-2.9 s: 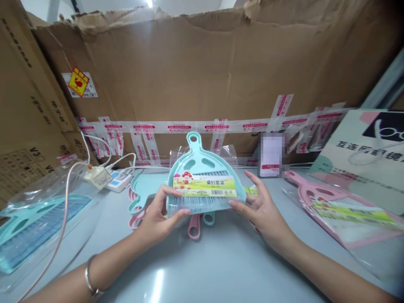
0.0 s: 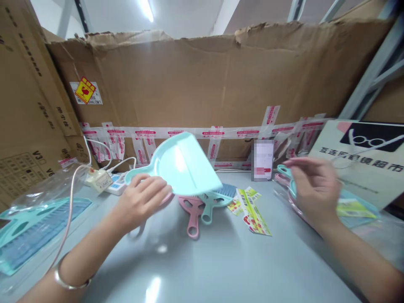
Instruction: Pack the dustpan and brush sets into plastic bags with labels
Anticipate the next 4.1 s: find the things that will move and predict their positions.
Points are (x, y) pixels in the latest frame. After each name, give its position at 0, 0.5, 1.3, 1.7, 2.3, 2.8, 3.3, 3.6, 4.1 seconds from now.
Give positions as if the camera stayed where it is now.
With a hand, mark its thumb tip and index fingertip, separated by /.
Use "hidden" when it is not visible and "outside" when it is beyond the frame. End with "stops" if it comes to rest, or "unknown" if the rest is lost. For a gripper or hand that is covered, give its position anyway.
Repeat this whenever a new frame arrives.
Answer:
teal dustpan: (182, 168) (219, 229) (203, 216) (205, 220) (207, 228) (207, 233) (204, 235) (199, 229) (199, 224)
teal brush: (217, 198) (217, 198) (217, 198) (266, 148) (209, 219) (205, 223) (203, 225) (198, 220) (198, 216)
left hand: (162, 192)/(169, 192) (177, 210)/(189, 204) (181, 197)/(187, 188) (184, 199)/(189, 191) (198, 214)/(199, 198) (194, 208)/(197, 212) (194, 208)/(196, 214) (189, 203)/(191, 204) (188, 200)/(190, 199)
right hand: (288, 168)/(289, 162) (236, 194)/(233, 193) (226, 204)/(217, 201) (274, 159)/(271, 159) (221, 199)/(224, 205) (203, 195)/(197, 195) (211, 190)/(207, 195) (247, 199)/(249, 189) (244, 192)/(248, 185)

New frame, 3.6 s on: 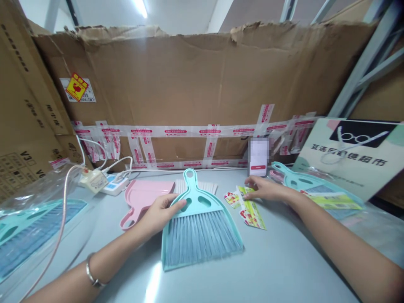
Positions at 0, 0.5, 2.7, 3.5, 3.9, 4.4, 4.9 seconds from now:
teal dustpan: (199, 226) (199, 221) (205, 199) (220, 184) (210, 209) (203, 214) (209, 192)
teal brush: (198, 217) (198, 213) (202, 186) (218, 172) (204, 203) (199, 198) (205, 179)
green and yellow paper label: (251, 209) (252, 203) (217, 200) (240, 177) (220, 211) (208, 207) (218, 193)
clear plastic bag: hidden hidden (51, 181) (161, 177) (170, 172) (187, 189) (201, 173)
left hand: (188, 201)/(190, 202) (187, 198)/(188, 197) (48, 168)/(47, 174) (161, 189)/(165, 184) (153, 181)/(155, 184) (184, 205)/(186, 206) (189, 196)/(183, 190)
right hand: (245, 195)/(246, 186) (242, 189)/(245, 182) (214, 195)/(211, 189) (228, 181)/(225, 173) (216, 199)/(211, 191) (208, 207)/(204, 200) (213, 199)/(213, 189)

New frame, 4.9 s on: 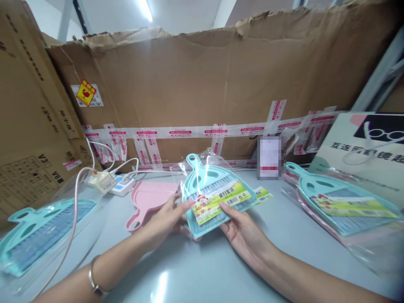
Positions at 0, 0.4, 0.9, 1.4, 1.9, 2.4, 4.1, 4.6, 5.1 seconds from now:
teal dustpan: (213, 195) (203, 194) (204, 198) (201, 189) (205, 179) (200, 175) (212, 183) hidden hidden
teal brush: (208, 183) (200, 184) (202, 187) (199, 181) (203, 171) (197, 167) (210, 173) hidden hidden
green and yellow paper label: (221, 200) (207, 203) (204, 200) (199, 191) (205, 183) (199, 182) (216, 193) hidden hidden
clear plastic bag: (205, 175) (198, 173) (200, 182) (201, 187) (203, 184) (200, 178) (212, 183) hidden hidden
pink dustpan: (151, 199) (151, 199) (151, 199) (151, 199) (151, 199) (151, 199) (151, 199) (151, 199) (152, 190)
left hand: (193, 199)/(187, 192) (194, 207)/(187, 186) (188, 198)/(187, 192) (187, 199)/(186, 187) (179, 214)/(171, 168) (181, 198)/(178, 191) (182, 199)/(176, 182) (175, 189)/(175, 182) (160, 198)/(164, 201)
right hand: (218, 202)/(218, 192) (226, 190)/(224, 189) (223, 190)/(228, 188) (219, 199)/(217, 191) (222, 195)/(224, 197) (227, 211)/(234, 164) (241, 172)/(237, 170) unknown

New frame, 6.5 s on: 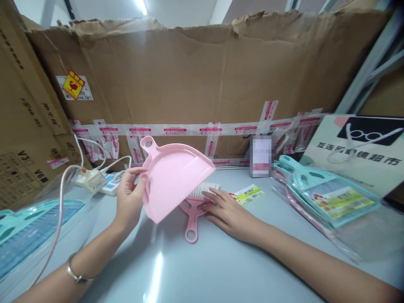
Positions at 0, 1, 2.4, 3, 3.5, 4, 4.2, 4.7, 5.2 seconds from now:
pink dustpan: (175, 178) (211, 228) (225, 250) (222, 250) (224, 250) (209, 235) (211, 234) (207, 226) (196, 210)
pink brush with white bristles: (197, 205) (211, 217) (220, 232) (221, 232) (219, 234) (206, 220) (206, 219) (202, 213) (192, 200)
green and yellow paper label: (247, 195) (247, 195) (247, 195) (247, 195) (247, 195) (247, 195) (257, 204) (263, 205) (233, 208)
left hand: (148, 176)/(146, 173) (194, 215)/(189, 213) (201, 226)/(207, 207) (201, 226)/(208, 208) (205, 236)/(208, 209) (193, 216)/(195, 200) (193, 216)/(194, 200) (191, 210)/(190, 194) (185, 197)/(181, 185)
right hand: (210, 216)/(202, 210) (223, 193)/(222, 196) (216, 197)/(210, 205) (214, 196)/(208, 203) (213, 196)/(207, 205) (245, 186)/(248, 176) (242, 191)/(245, 187) (244, 193)/(249, 189) (218, 199)/(220, 198)

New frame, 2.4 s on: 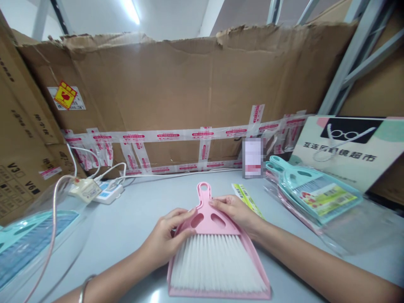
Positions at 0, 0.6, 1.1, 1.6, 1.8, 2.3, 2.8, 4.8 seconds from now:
pink dustpan: (215, 252) (212, 253) (215, 253) (202, 237) (202, 236) (198, 229) (188, 215) (204, 206)
pink brush with white bristles: (213, 236) (214, 235) (213, 237) (200, 223) (201, 223) (197, 216) (187, 205) (198, 195)
green and yellow paper label: (247, 200) (247, 200) (247, 200) (247, 200) (249, 207) (255, 208) hidden hidden
left hand: (194, 230)/(201, 211) (195, 230)/(202, 212) (199, 241)/(201, 213) (187, 221)/(189, 205) (187, 221)/(189, 205) (185, 215)/(184, 199) (179, 202)/(176, 190) (57, 177)/(50, 191)
right hand: (207, 201)/(203, 209) (206, 200)/(202, 207) (206, 201)/(201, 209) (238, 188)/(241, 178) (236, 193)/(239, 189) (237, 194)/(242, 191) (209, 203)/(212, 202) (207, 201)/(207, 198)

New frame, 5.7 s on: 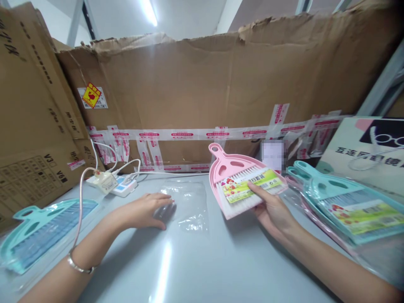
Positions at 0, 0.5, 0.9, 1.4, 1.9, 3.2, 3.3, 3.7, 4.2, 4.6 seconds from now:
pink dustpan: (243, 183) (241, 185) (243, 182) (238, 189) (220, 224) (209, 202) (211, 202) (205, 208) (207, 194) (206, 193)
pink brush with white bristles: (237, 174) (235, 176) (238, 173) (232, 180) (212, 215) (207, 193) (208, 194) (204, 198) (206, 187) (205, 185)
green and yellow paper label: (250, 186) (249, 186) (250, 184) (245, 189) (228, 216) (212, 206) (212, 208) (206, 206) (207, 191) (208, 188)
clear plastic bag: (185, 207) (185, 206) (197, 215) (172, 200) (174, 201) (201, 177) (203, 178) (204, 198) stops
left hand: (164, 228)/(176, 204) (182, 227)/(197, 223) (188, 227)/(205, 215) (192, 216)/(184, 210) (177, 200)/(185, 194) (197, 209)/(192, 195) (196, 209)/(193, 195) (193, 202)/(191, 204) (189, 200)/(177, 188) (192, 221)/(192, 201)
right hand: (247, 183)/(249, 174) (246, 183)/(248, 173) (248, 182)/(249, 171) (242, 186)/(242, 177) (224, 210)/(218, 205) (228, 199)/(229, 198) unknown

